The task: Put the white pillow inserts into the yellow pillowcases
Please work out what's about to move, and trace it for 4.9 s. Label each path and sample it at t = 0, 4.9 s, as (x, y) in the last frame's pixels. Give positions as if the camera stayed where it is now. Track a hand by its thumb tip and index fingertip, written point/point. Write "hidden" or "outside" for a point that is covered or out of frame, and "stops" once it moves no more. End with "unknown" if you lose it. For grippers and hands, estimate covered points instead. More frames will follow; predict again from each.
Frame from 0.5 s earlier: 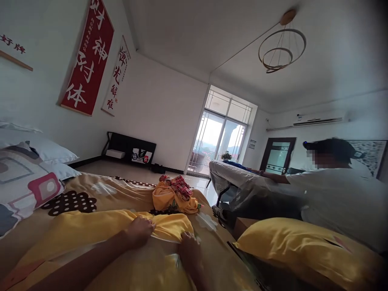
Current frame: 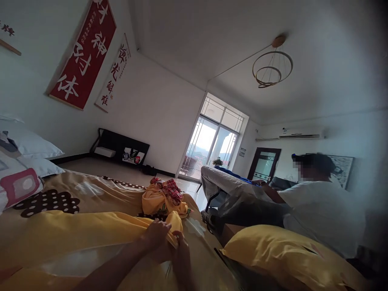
yellow pillowcase: (106, 238) (126, 228)
white pillow insert: (79, 263) (102, 251)
right hand: (172, 241)/(170, 235) (192, 217)/(187, 226)

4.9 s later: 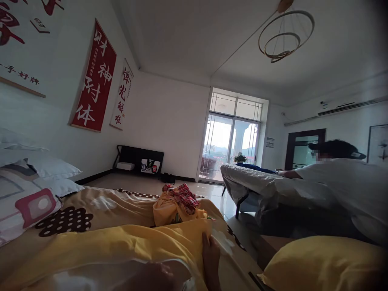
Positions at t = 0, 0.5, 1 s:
yellow pillowcase: (124, 249) (123, 261) (103, 280)
left hand: (177, 288)/(183, 281) outside outside
right hand: (204, 230)/(202, 243) (210, 205)/(208, 212) (204, 184)/(204, 187)

